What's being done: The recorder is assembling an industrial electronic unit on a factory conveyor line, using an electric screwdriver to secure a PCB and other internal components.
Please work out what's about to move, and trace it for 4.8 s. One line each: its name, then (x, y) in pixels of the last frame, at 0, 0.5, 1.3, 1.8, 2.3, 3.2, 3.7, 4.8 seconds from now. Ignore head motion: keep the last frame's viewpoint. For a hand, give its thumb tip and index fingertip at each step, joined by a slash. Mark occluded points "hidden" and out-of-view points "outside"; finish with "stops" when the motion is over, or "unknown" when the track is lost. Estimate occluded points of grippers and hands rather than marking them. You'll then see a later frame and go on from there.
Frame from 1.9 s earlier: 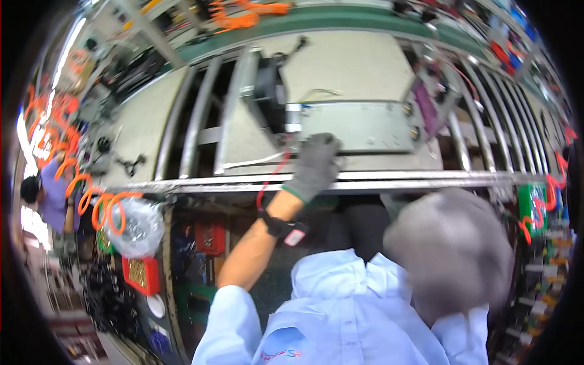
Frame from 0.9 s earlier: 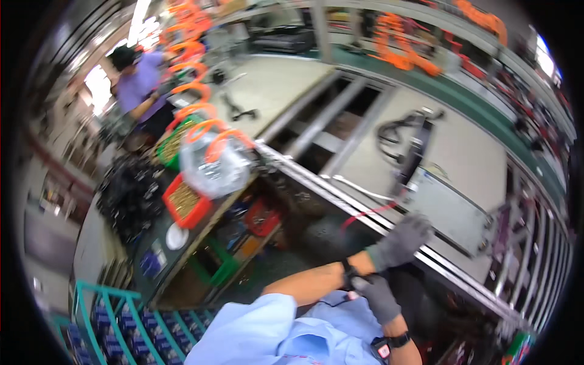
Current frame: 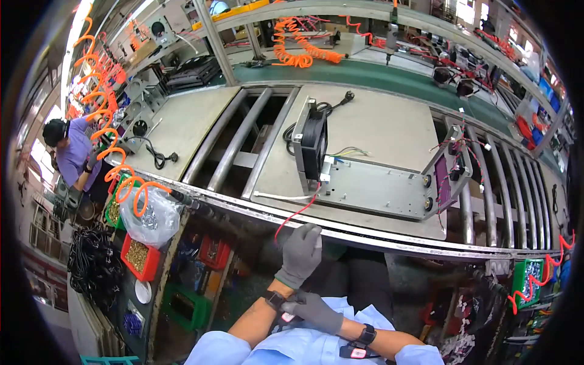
green circuit board with blue capacitors: (133, 322) (133, 322) (133, 322) (133, 331) (186, 275) (376, 180) (374, 183) (370, 181)
left hand: (317, 235)/(319, 228) (279, 241)/(279, 236) (224, 273)/(222, 268) (131, 329)/(123, 335) (187, 288)/(164, 268) (358, 183)/(368, 155) (370, 197)/(371, 157) (371, 224)/(369, 195)
right hand: (284, 307)/(282, 305) (346, 197)/(347, 189) (360, 151)/(357, 149) (345, 171)/(336, 155) (387, 208)/(391, 192) (381, 218)/(389, 205) (393, 201)/(391, 183) (411, 190)/(404, 166)

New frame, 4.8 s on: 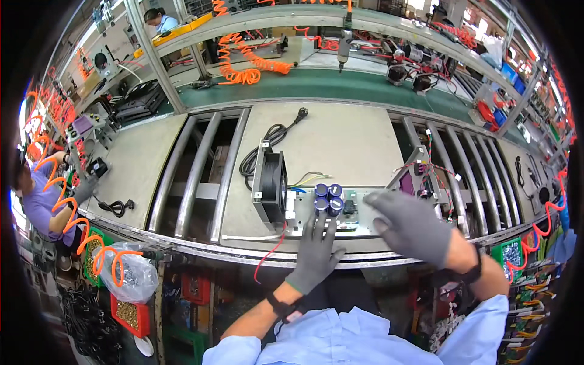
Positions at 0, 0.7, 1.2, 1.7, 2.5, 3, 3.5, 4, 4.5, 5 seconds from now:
power screwdriver on orange coiled hose: (345, 46) (344, 41) (347, 44) (368, 101) (363, 216) (364, 212) (401, 226) (400, 235) (377, 244) (357, 236)
small white screw dish: (143, 345) (143, 345) (143, 345) (143, 345) (138, 352) (267, 287) (333, 259) stops
left hand: (342, 247)/(336, 222) (312, 258)/(310, 240) (326, 263)/(320, 241) (287, 263)/(287, 255) (141, 348)/(135, 343) (278, 296)/(251, 273) (339, 267)/(326, 242) (341, 268)/(335, 249) stops
right hand: (379, 223)/(370, 199) (346, 54)/(351, 49) (341, 45)/(346, 49) (355, 64)/(352, 49) (344, 218)/(345, 205) (340, 219)/(343, 207) (368, 222)/(375, 214) (373, 227)/(373, 221) (349, 242)/(350, 234) (338, 236)/(337, 229)

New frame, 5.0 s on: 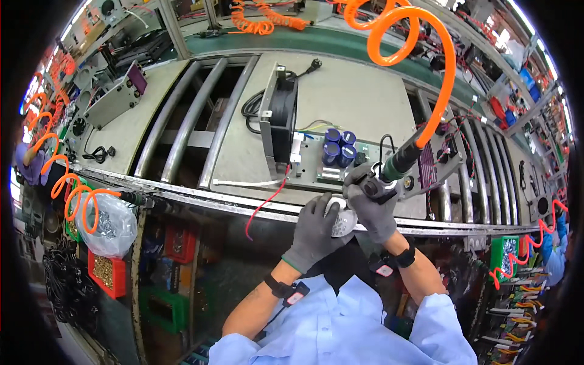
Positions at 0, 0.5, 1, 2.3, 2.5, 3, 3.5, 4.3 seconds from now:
power screwdriver on orange coiled hose: (380, 181) (354, 127) (340, 122) (418, 145) (416, 143) (413, 161) (378, 170) (405, 99)
right hand: (349, 187)/(350, 178) (328, 136)/(327, 126) (316, 136)/(318, 126) (389, 145)/(391, 139) (388, 146)/(390, 139) (377, 161)/(382, 155) (348, 173)/(351, 165) (382, 101)/(387, 98)

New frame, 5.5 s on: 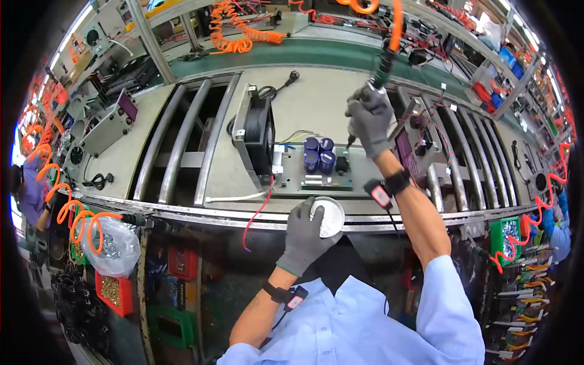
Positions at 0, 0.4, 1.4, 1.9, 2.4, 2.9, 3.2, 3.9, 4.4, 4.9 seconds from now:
power screwdriver on orange coiled hose: (372, 93) (363, 164) (300, 83) (300, 87) (299, 20) (341, 7) (340, 6) (340, 9) stops
small white screw dish: (326, 217) (327, 218) (330, 219) (330, 219) (332, 224) (329, 238) (331, 229) (155, 326) (127, 321) (128, 327)
left hand: (336, 230)/(321, 205) (338, 232)/(320, 206) (341, 233)/(323, 208) (341, 233)/(323, 207) (340, 239)/(324, 206) (336, 255)/(319, 219) (339, 243)/(324, 210) (167, 322)/(142, 328) (131, 315)/(117, 325) (288, 228)/(280, 211)
right hand: (351, 102)/(355, 98) (334, 170)/(336, 165) (293, 95)/(297, 92) (295, 101)/(297, 97) (289, 28)/(292, 29) (333, 8)/(335, 12) (322, 28)/(328, 31) (308, 129)/(300, 124) (298, 121)/(303, 115) (305, 124)/(314, 122)

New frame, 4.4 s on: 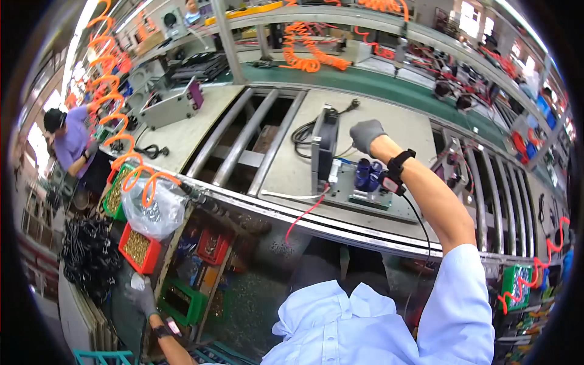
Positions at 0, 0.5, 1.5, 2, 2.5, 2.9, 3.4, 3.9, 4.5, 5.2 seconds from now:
thin yellow wire: (347, 151) (355, 154) (358, 192) (352, 184) (352, 180) (358, 189) (347, 188) (342, 181) (346, 178) (349, 175)
thin dark brown wire: hidden (353, 152) (358, 197) (352, 189) (352, 184) (350, 185) (350, 191) hidden hidden (351, 200)
left hand: (144, 279)/(124, 283) (331, 231)/(328, 215) (342, 198)/(346, 181) (335, 204)/(341, 186) (359, 208)/(360, 193) (348, 203)/(351, 193) (348, 210)/(351, 198) (343, 235)/(344, 233) (341, 231)/(348, 226) (345, 230)/(352, 221)
right hand: (354, 145)/(358, 140) (361, 147)/(368, 148) (364, 204)/(365, 207) (368, 198)/(365, 210) (363, 201)/(361, 200) (373, 208)/(378, 204) (359, 226)/(358, 225) (346, 216)/(343, 212) (339, 208)/(337, 200) (362, 167)/(365, 164)

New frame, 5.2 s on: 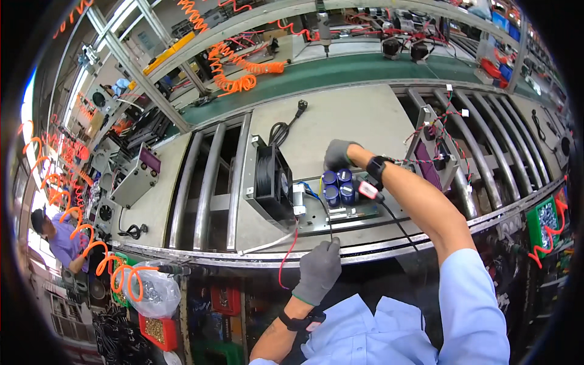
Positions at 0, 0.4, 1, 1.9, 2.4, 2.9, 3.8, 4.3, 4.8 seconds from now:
thin dark brown wire: (328, 218) (328, 220) (336, 232) (340, 231) (336, 208) stops
left hand: (334, 251)/(337, 239) (332, 252)/(338, 235) (329, 234)/(335, 221) (330, 228)/(333, 218) (325, 225)/(326, 212) stops
right hand: (331, 172)/(334, 167) (347, 214)/(352, 216) (344, 239)/(354, 248) (349, 240)/(355, 240) (348, 209)/(349, 206) (349, 205)/(352, 205) (352, 203)/(356, 206) (352, 207)/(357, 208) (350, 208)/(354, 206)

